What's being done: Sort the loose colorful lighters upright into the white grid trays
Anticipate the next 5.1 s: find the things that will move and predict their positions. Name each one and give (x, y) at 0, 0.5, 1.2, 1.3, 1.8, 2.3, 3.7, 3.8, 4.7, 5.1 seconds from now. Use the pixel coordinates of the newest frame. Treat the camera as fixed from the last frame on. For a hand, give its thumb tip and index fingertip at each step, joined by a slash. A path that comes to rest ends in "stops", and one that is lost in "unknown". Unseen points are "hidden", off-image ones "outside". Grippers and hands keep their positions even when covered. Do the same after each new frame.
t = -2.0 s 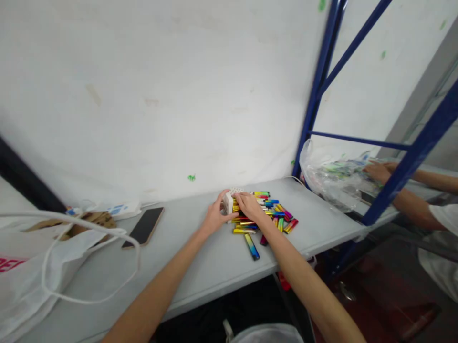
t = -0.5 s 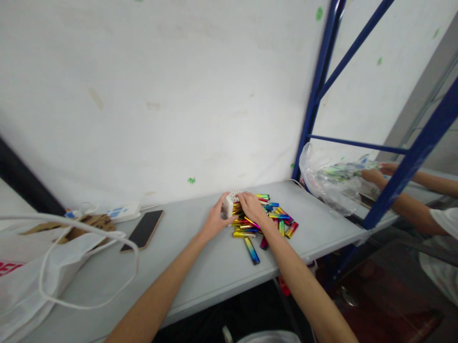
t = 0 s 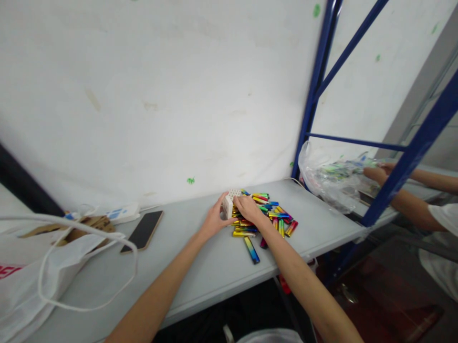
white grid tray: (228, 207) (227, 206) (227, 207) (227, 206) (227, 206) (224, 206) (198, 200) (193, 203) stops
white grid tray: (235, 193) (235, 193) (235, 193) (235, 193) (235, 193) (235, 193) (235, 193) (235, 193) (214, 198) (203, 222)
left hand: (237, 219)/(228, 192) (236, 219)/(228, 193) (237, 219)/(228, 193) (237, 219)/(228, 193) (237, 220)/(228, 193) (235, 219)/(225, 193) (199, 204)/(191, 196) (210, 203)/(208, 197) (204, 192)/(202, 198) (196, 212)/(194, 217)
right hand: (232, 199)/(233, 206) (232, 197)/(235, 204) (239, 195)/(241, 201) (241, 194)/(243, 200) (231, 204)/(232, 206) (236, 201)/(237, 206) (235, 206)/(235, 206) stops

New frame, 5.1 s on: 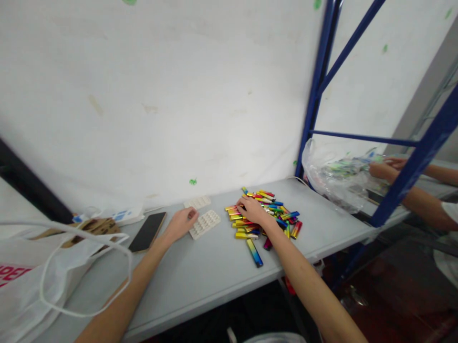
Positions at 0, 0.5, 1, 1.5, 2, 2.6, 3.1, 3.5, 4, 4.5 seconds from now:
white grid tray: (204, 224) (202, 224) (206, 224) (212, 227) (211, 227) (218, 224) stops
red and gold lighter: hidden hidden hidden hidden (234, 228) (237, 203) (238, 199) (243, 204) (240, 205) (230, 209)
left hand: (198, 213)/(197, 217) (204, 226)/(199, 220) (208, 233)/(203, 219) (213, 237)/(213, 220) (209, 238)/(205, 222) (218, 234)/(211, 223) (216, 238)/(210, 225) (216, 238)/(210, 226) (216, 240)/(210, 223) (212, 240)/(208, 224)
right hand: (238, 207)/(238, 208) (238, 199)/(237, 200) (241, 199)/(238, 200) (232, 215)/(233, 215) (230, 241)/(229, 237) (228, 206)/(231, 204) (233, 195)/(234, 201) (235, 203)/(243, 210) (233, 205)/(241, 212) (225, 211)/(225, 212)

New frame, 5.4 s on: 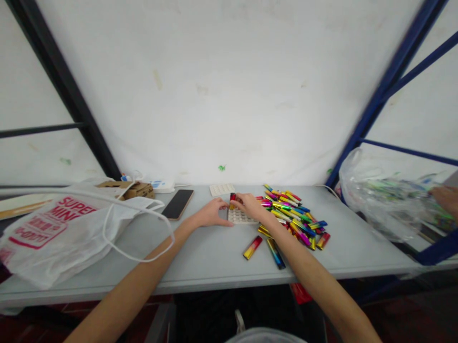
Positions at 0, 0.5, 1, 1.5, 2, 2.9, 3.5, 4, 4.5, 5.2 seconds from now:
red and gold lighter: (253, 248) (253, 248) (244, 222) (254, 214) (265, 207) (245, 210) (234, 205) stops
blue and gold lighter: (276, 254) (276, 254) (276, 254) (276, 254) (276, 254) (276, 254) (276, 254) (276, 254) (273, 253) (253, 200)
right hand: (231, 203)/(234, 205) (241, 226)/(237, 224) (248, 227)/(245, 223) (254, 199)/(250, 206) (258, 202)/(263, 212) (242, 208)/(243, 213) (232, 207)/(235, 208) (232, 207)/(238, 209) (272, 256)/(267, 247) (253, 193)/(249, 196)

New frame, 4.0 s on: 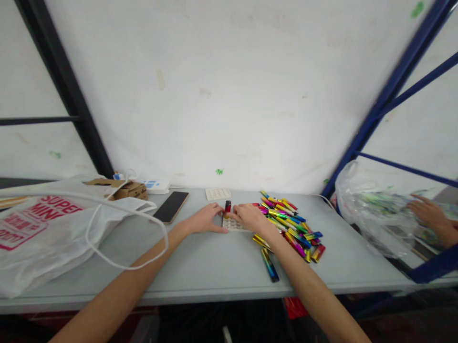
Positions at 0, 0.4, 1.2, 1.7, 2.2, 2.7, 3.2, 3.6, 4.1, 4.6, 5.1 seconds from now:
blue and gold lighter: (270, 266) (268, 266) (251, 210) (252, 212) (254, 215) (236, 217) (233, 218) (229, 214) stops
magenta and gold lighter: hidden hidden hidden hidden hidden hidden hidden hidden (261, 206) (260, 200) (248, 204)
right hand: (228, 215)/(235, 217) (267, 269)/(263, 259) (251, 202)/(246, 204) unknown

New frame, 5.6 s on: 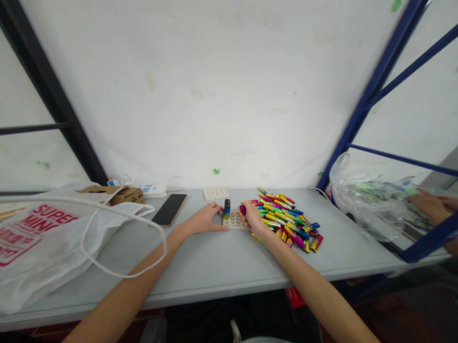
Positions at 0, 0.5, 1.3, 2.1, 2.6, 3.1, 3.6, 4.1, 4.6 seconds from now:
magenta and gold lighter: (243, 210) (242, 210) (228, 218) stops
silver and gold lighter: hidden hidden hidden hidden (286, 217) (261, 195) (243, 207) stops
right hand: (241, 203)/(243, 215) (240, 199)/(238, 214) (228, 215)/(229, 214) (242, 204)/(243, 209) (282, 216)/(281, 219) (260, 196)/(260, 195) (241, 197)/(239, 207) (238, 205)/(245, 216) (235, 207)/(240, 216)

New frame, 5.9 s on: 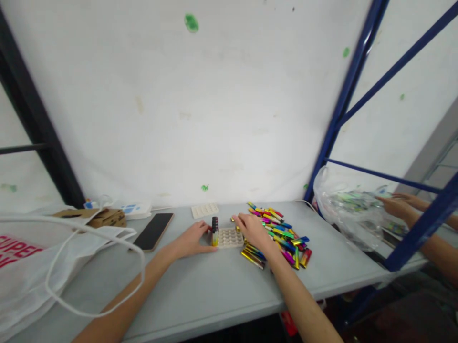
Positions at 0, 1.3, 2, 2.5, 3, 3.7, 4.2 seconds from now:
blue and gold lighter: hidden (251, 209) (243, 213) (240, 220) (235, 224) (228, 229) (223, 228)
right hand: (233, 219)/(238, 228) (246, 212)/(247, 208) (241, 207)/(238, 208) (236, 209)/(238, 226) unknown

